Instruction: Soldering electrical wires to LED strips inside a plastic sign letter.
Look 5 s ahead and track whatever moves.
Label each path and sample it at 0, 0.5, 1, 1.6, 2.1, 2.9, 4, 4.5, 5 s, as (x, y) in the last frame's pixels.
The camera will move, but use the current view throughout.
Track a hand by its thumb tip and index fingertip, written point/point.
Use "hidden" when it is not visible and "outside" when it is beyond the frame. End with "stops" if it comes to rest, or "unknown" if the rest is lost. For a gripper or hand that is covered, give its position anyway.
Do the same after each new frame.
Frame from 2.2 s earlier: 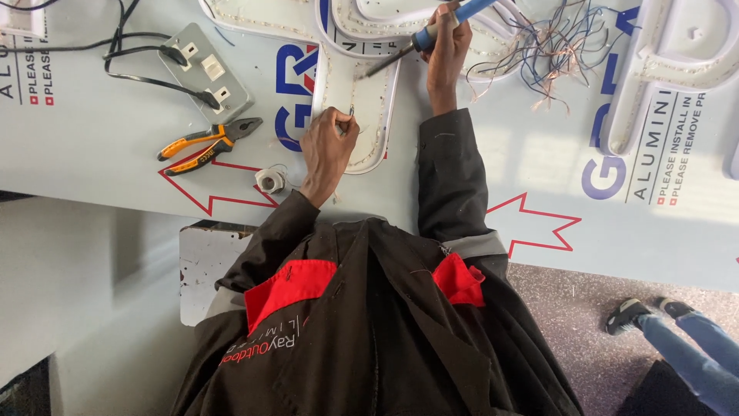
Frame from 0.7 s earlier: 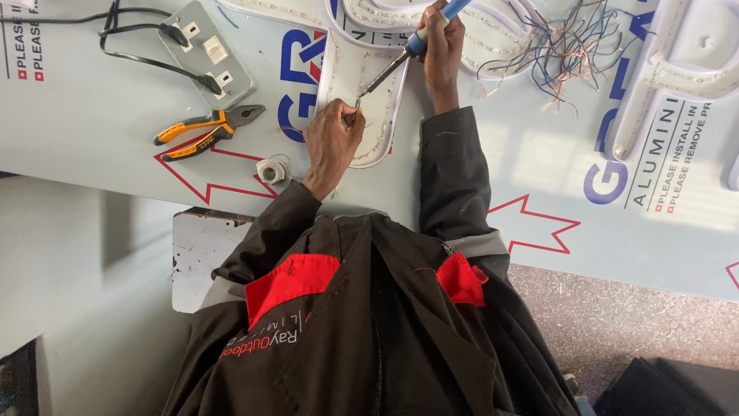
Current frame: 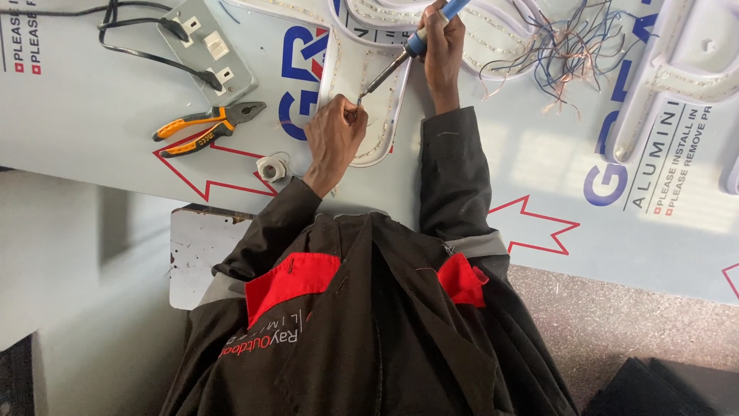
blue-handled soldering iron: (416, 44) (416, 44) (417, 44) (417, 44) (421, 42) (434, 36) (466, 27) (560, 22) (576, 21)
small solder spool: (271, 169) (271, 169) (271, 169) (271, 169) (271, 169) (271, 169) (271, 169) (263, 170) (287, 122)
short blue wire: (357, 106) (357, 104) (358, 104) (358, 104) (357, 103) (357, 105) (339, 137) stops
left hand: (360, 109)/(353, 116) (359, 108)/(353, 115) (359, 108)/(354, 114) (356, 110)/(354, 116) (357, 109)/(352, 117) (357, 106)/(351, 109) (214, 149)/(214, 137) (278, 179)/(267, 170) (302, 45)/(305, 28)
right hand: (429, 12)/(424, 24) (431, 11)/(425, 20) (434, 11)/(427, 25) (433, 11)/(427, 26) (440, 9)/(432, 29) (459, 5)/(451, 23) (498, 6)/(483, 18) (598, 2)/outside (607, 16)/(587, 7)

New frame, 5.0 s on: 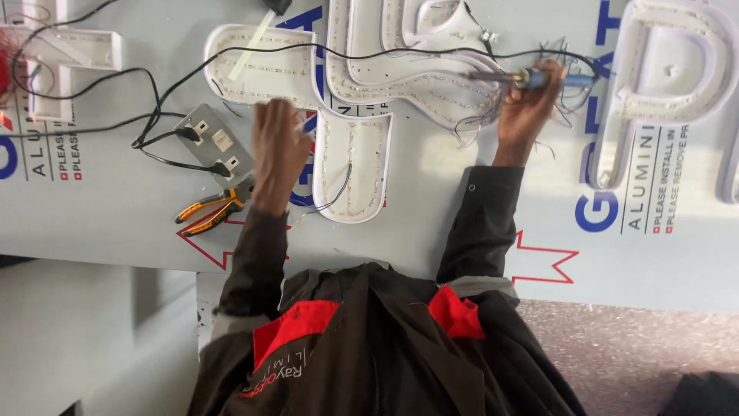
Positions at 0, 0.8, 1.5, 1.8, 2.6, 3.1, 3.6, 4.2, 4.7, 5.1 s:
blue-handled soldering iron: (533, 79) (540, 81) (541, 74) (525, 61) (512, 61) (530, 97) (558, 104) (558, 94) (504, 68) (458, 48)
small solder spool: (291, 194) (319, 118) (292, 113) stops
left hand: (297, 129)/(297, 117) (327, 102)/(319, 111) (344, 39)/(355, 36) (366, 57)/(359, 48) (330, 22)/(328, 23) (329, 7)/(325, 7) (347, 16)/(342, 12) (342, 12)/(337, 11) (312, 26)/(308, 31) (264, 4)/outside
right hand: (559, 72)/(541, 67) (567, 78)/(549, 68) (567, 75)/(554, 67) (551, 62)/(538, 55) (540, 59)/(524, 50) (560, 97)/(543, 93) (589, 109)/(576, 96) (587, 97)/(573, 88) (533, 47)/(516, 55) (477, 29)/(464, 43)

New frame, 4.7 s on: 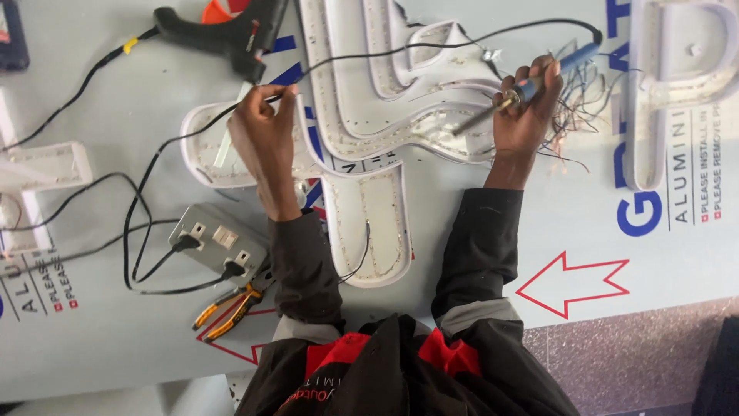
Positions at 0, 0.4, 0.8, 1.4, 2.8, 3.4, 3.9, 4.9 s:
blue-handled soldering iron: (522, 92) (466, 82) (393, 12) (401, 12) (384, 25) (405, 5) outside outside
left hand: (292, 89)/(288, 94) (235, 86)/(233, 71) (253, 96)/(248, 88) (317, 111)/(314, 110) (337, 122)/(336, 123) (329, 120)/(327, 124) (287, 120)/(289, 118) (293, 110)/(298, 121)
right hand: (554, 65)/(533, 75) (487, 60)/(472, 75) outside/(406, 0) outside outside/(397, 13) outside outside outside

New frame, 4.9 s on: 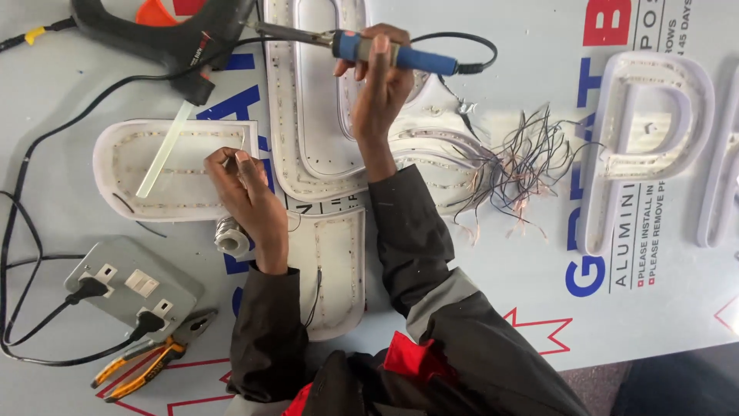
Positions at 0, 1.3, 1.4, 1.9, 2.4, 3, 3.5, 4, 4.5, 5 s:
blue-handled soldering iron: (349, 46) (354, 78) (353, 78) (347, 73) (355, 68) (360, 58) (371, 56) (366, 56) (373, 58) (370, 70)
left hand: (238, 155)/(246, 163) (254, 159)/(256, 167) (252, 160)/(255, 170) (256, 155)/(259, 162) (216, 159)/(217, 154) (327, 203)/(302, 213) (475, 198)/(456, 206) (448, 171)/(450, 172) (323, 216)/(330, 213) (249, 137)/(243, 126)
right hand: (383, 42)/(367, 41) (377, 37)/(371, 53) (376, 37)/(370, 54) (369, 31)/(360, 59) (379, 34)/(366, 50) (383, 25)/(367, 50) (398, 23)/(374, 43) (394, 25)/(375, 45) (403, 28)/(385, 51) (391, 35)/(381, 53)

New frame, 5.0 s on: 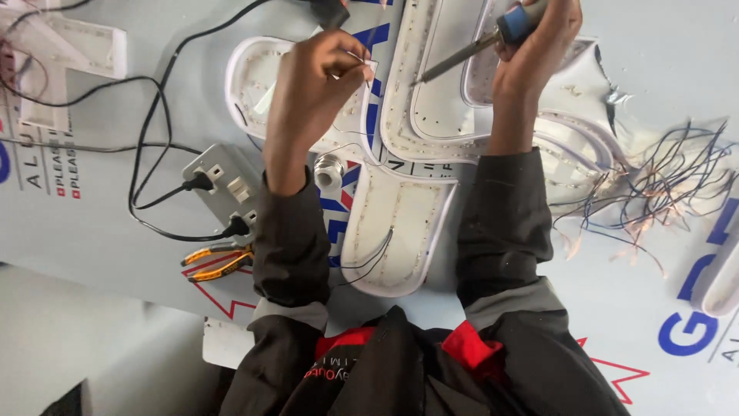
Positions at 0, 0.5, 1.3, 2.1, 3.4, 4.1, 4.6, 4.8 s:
blue-handled soldering iron: (515, 25) (473, 42) (459, 46) stops
short black wire: (363, 62) (394, 86) (409, 74) (412, 75) stops
left hand: (371, 70)/(369, 58) (392, 100)/(389, 104) (397, 101)/(391, 101) (395, 99)/(389, 102) (396, 100)/(392, 103) (398, 100)/(395, 99) stops
right hand: outside/(535, 8) outside/(490, 22) (478, 5)/(478, 25) (474, 7)/(489, 31) (472, 8)/(495, 37) (482, 11)/(498, 27) (474, 10)/(497, 35) (472, 9)/(484, 31)

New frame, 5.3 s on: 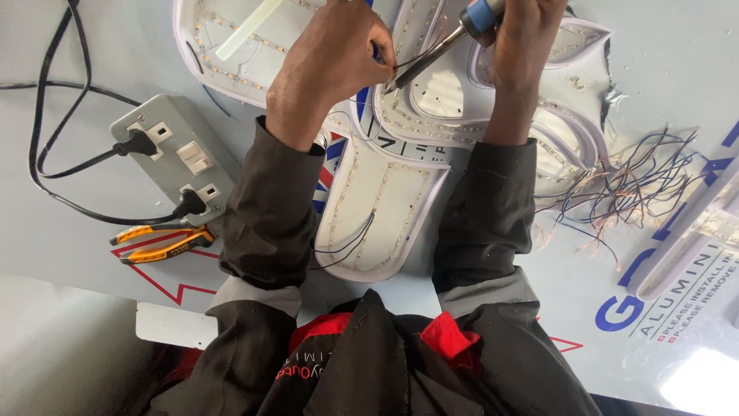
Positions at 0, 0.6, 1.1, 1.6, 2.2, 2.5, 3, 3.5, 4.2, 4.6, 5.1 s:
blue-handled soldering iron: (480, 16) (484, 20) (519, 16) (532, 16) (529, 6) outside outside outside (561, 3) (538, 12) (571, 11)
short black wire: (427, 47) (427, 51) (428, 54) (425, 56) (412, 52) stops
short blue wire: hidden hidden hidden hidden hidden hidden hidden hidden (284, 61) (343, 47) (377, 93)
left hand: (395, 71)/(394, 72) (391, 68)/(392, 72) (392, 74)/(390, 76) (393, 73)/(390, 77) (382, 80)/(379, 28) (485, 225)/(495, 194) (529, 223)/(548, 213) (549, 275)/(574, 273) (368, 58)/(363, 51) (390, 35)/(394, 42) (384, 59)/(398, 67)
right hand: outside/(519, 2) outside outside outside outside outside outside outside outside outside outside

